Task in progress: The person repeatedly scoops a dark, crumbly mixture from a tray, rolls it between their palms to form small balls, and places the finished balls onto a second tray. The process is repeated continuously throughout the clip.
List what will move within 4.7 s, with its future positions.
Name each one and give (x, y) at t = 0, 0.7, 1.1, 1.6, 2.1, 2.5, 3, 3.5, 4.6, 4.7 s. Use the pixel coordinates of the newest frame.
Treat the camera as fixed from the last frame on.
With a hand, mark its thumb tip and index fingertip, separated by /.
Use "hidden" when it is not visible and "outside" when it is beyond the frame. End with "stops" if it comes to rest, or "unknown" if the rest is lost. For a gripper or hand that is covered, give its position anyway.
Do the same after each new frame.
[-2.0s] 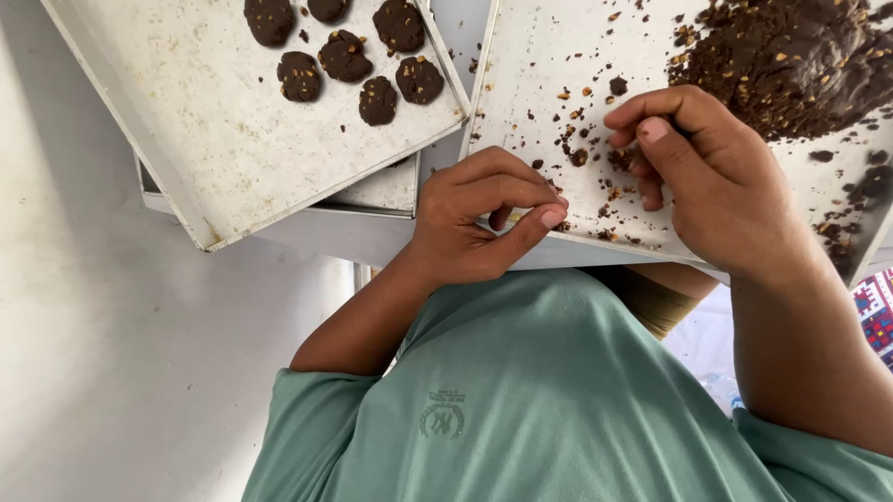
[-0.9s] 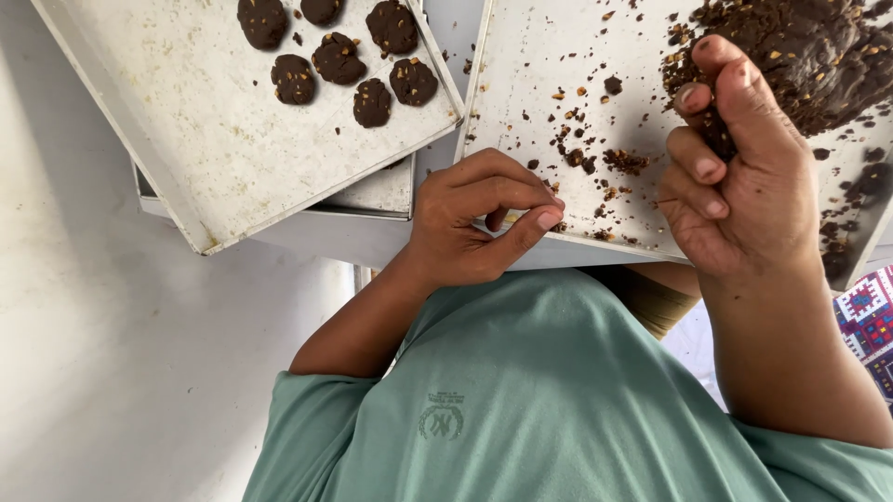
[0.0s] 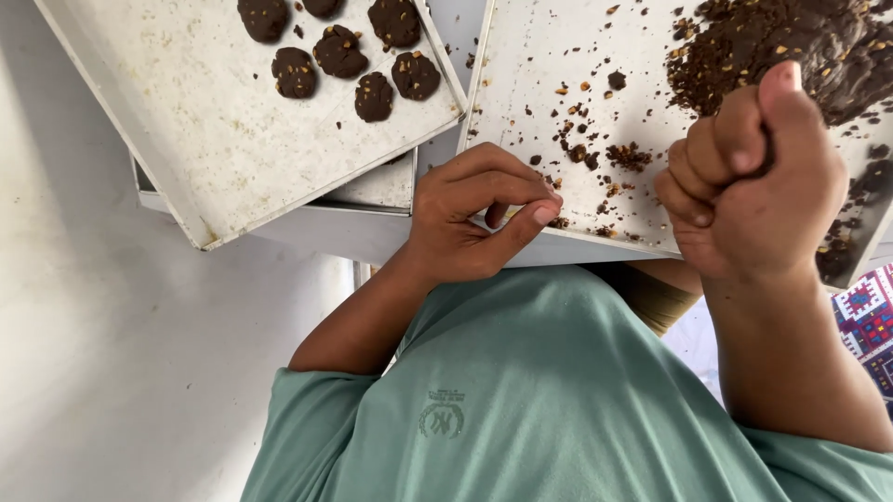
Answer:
small chocolate nut dough ball: hidden (568, 213) (552, 216) (587, 160) (721, 105) (745, 113) (778, 123) (737, 113) (576, 168) (584, 160)
left hand: (550, 205)/(552, 206) (538, 198)/(541, 201) (538, 199)/(541, 200) (537, 204)/(543, 205) (545, 203)/(548, 205) (543, 205)/(545, 207) (591, 226)/(596, 226) (560, 99)/(617, 124) (492, 78)/(630, 38) (478, 85)/(611, 39)
right hand: (786, 75)/(753, 164) (543, 201)/(548, 189) (548, 195)/(541, 184) (584, 175)/(575, 132) (738, 56)/(711, 82) (785, 55)/(747, 118) (841, 90)/(768, 116) (730, 120)/(770, 60) (572, 243)/(570, 124) (592, 227)/(588, 107)

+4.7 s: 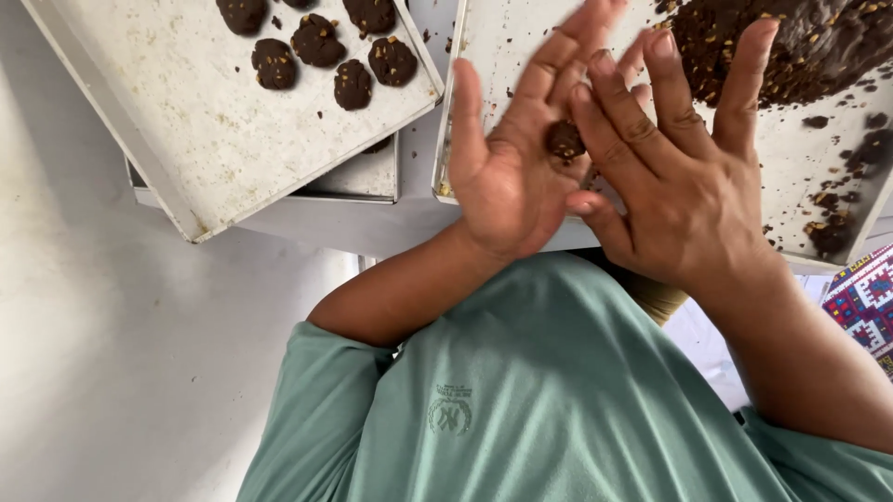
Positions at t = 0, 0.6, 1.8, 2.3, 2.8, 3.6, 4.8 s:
small chocolate nut dough ball: (565, 139) (552, 145) (575, 149) (553, 125) (531, 133) (555, 109) (544, 116)
left hand: (456, 66)/(592, 13) (467, 55)/(589, 14) (507, 65)/(632, 21) (483, 48)/(611, 10) (437, 36)/outside outside (447, 32)/outside
right hand: (570, 206)/(567, 83) (551, 232)/(549, 107) (567, 222)/(575, 83) (567, 235)/(557, 111) (541, 258)/(532, 144) (545, 235)/(555, 118) (567, 194)/(541, 134)

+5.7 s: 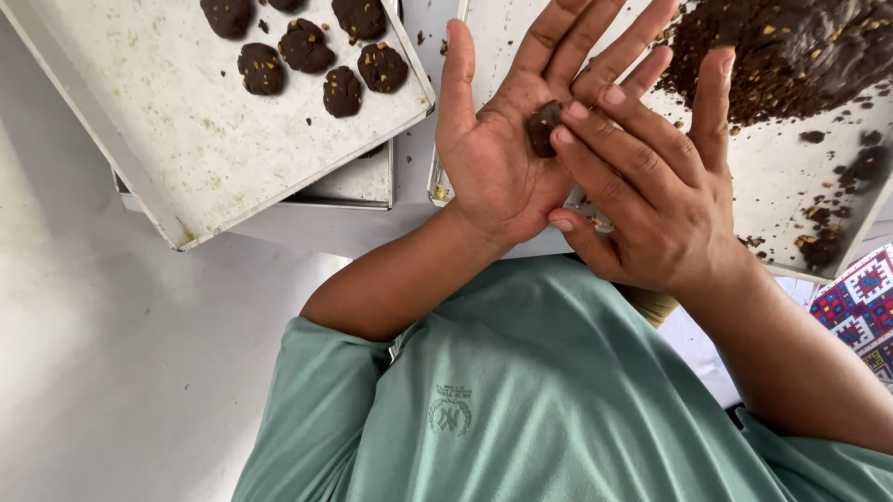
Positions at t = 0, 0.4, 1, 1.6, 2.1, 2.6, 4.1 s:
small chocolate nut dough ball: (547, 128) (543, 127) (541, 150) (541, 141) (540, 146) (566, 138) (634, 126)
left hand: (453, 26)/outside (443, 30)/outside (455, 56)/(591, 8) (455, 42)/(584, 4) (468, 39)/(590, 34) (463, 33)/outside (609, 116)/(631, 88)
right hand: (556, 219)/(558, 135) (561, 197)/(542, 135) (551, 220)/(541, 159) (553, 207)/(544, 150) (555, 208)/(535, 144) (563, 158)/(579, 123) (610, 141)/(658, 81)

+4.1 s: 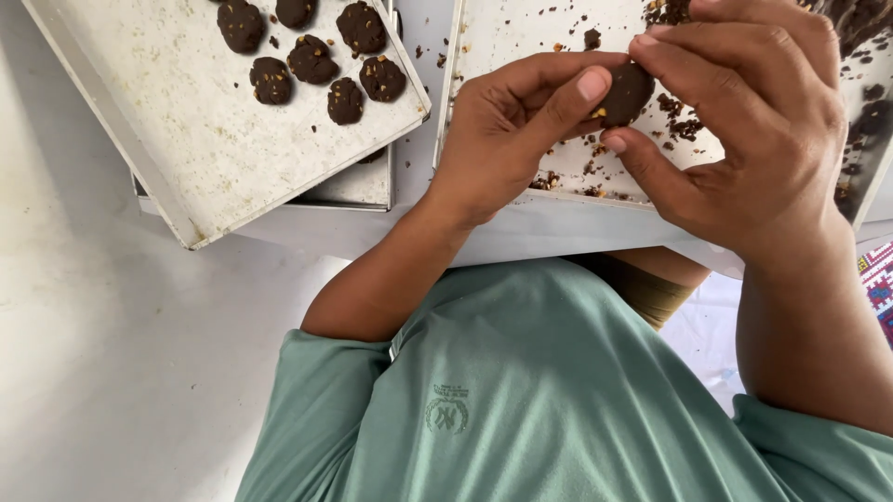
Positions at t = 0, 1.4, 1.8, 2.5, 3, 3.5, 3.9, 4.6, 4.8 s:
small chocolate nut dough ball: (624, 92) (556, 138) (569, 144) (562, 139) (566, 144) (564, 149) (570, 152) (559, 146) (557, 146)
left hand: (597, 81)/(617, 57) (530, 134)/(512, 84) (531, 140)/(511, 93) (541, 143)/(522, 101) (539, 143)/(528, 104) (552, 147)/(557, 118) (571, 145)/(578, 121) (545, 137)/(550, 119) (548, 139)/(554, 124)
right hand: (602, 112)/(643, 45) (555, 147)/(561, 151) (553, 156)/(568, 135) (561, 151)/(573, 159) (616, 137)/(559, 157) (629, 143)/(579, 169) (586, 161)/(588, 160) (587, 127)/(570, 131) (580, 139)/(571, 143)

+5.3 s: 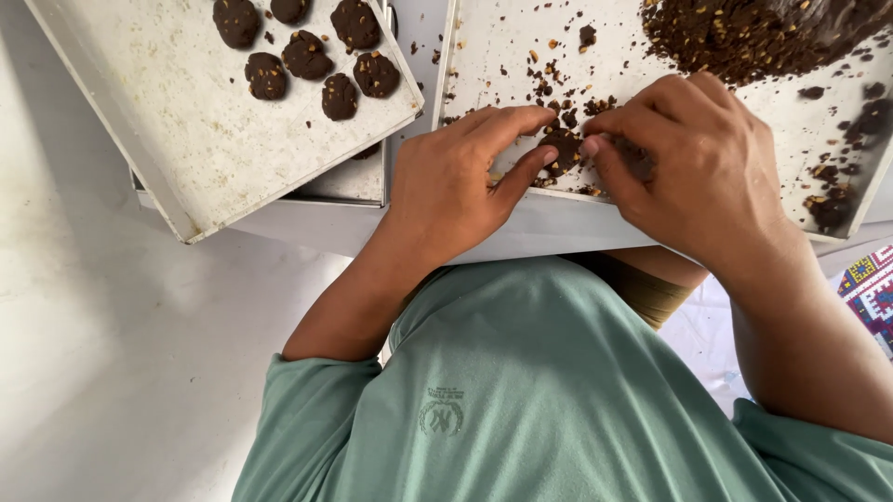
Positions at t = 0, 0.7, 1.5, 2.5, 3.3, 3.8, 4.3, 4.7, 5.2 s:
small chocolate nut dough ball: (561, 149) (558, 148) (568, 160) (219, 171) (279, 123) (282, 113) stops
left hand: (550, 147)/(548, 112) (567, 165)/(556, 123) (586, 185)/(567, 150) (213, 169)/(187, 166) (288, 140)/(241, 117) (294, 119)/(245, 96) (538, 188)/(529, 181) (566, 130)/(556, 132) (567, 130)/(557, 133)
right hand: (592, 137)/(595, 126) (588, 106)/(587, 106) (607, 95)/(608, 92) (616, 73)/(613, 72) (622, 75)/(620, 72) (625, 81)/(638, 81) outside (870, 28)/outside (867, 45)/(880, 36)

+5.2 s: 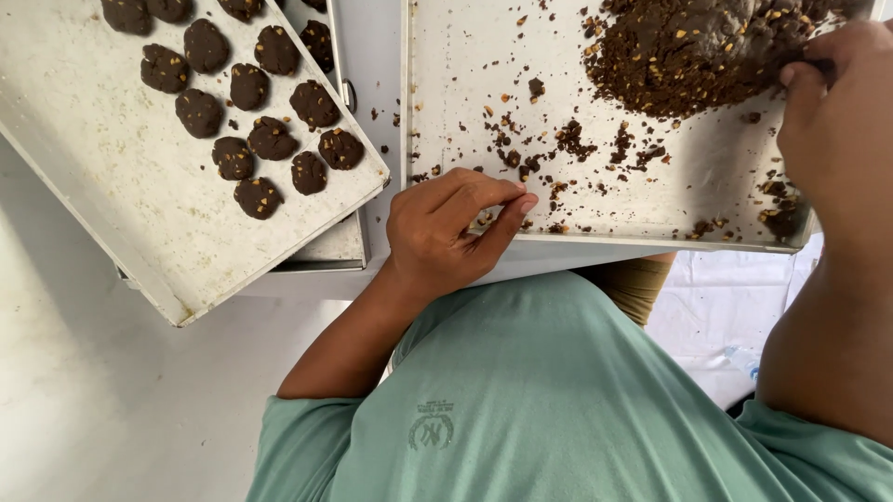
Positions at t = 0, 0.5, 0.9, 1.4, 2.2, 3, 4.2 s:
clump of chocolate dough crumbs: hidden hidden hidden hidden (759, 101) (532, 165) (501, 180)
left hand: (528, 195)/(519, 197) (525, 199)/(515, 197) (519, 205)/(511, 200) (516, 203)/(508, 196) (511, 207)/(500, 202) (485, 254)/(473, 242) (490, 247)/(476, 238)
right hand: (802, 62)/(813, 53) (689, 140)/(683, 137) (809, 62)/(811, 35) (790, 99)/(784, 95) (775, 110)/(770, 88) (573, 159)/(541, 149) (495, 181)/(497, 181)

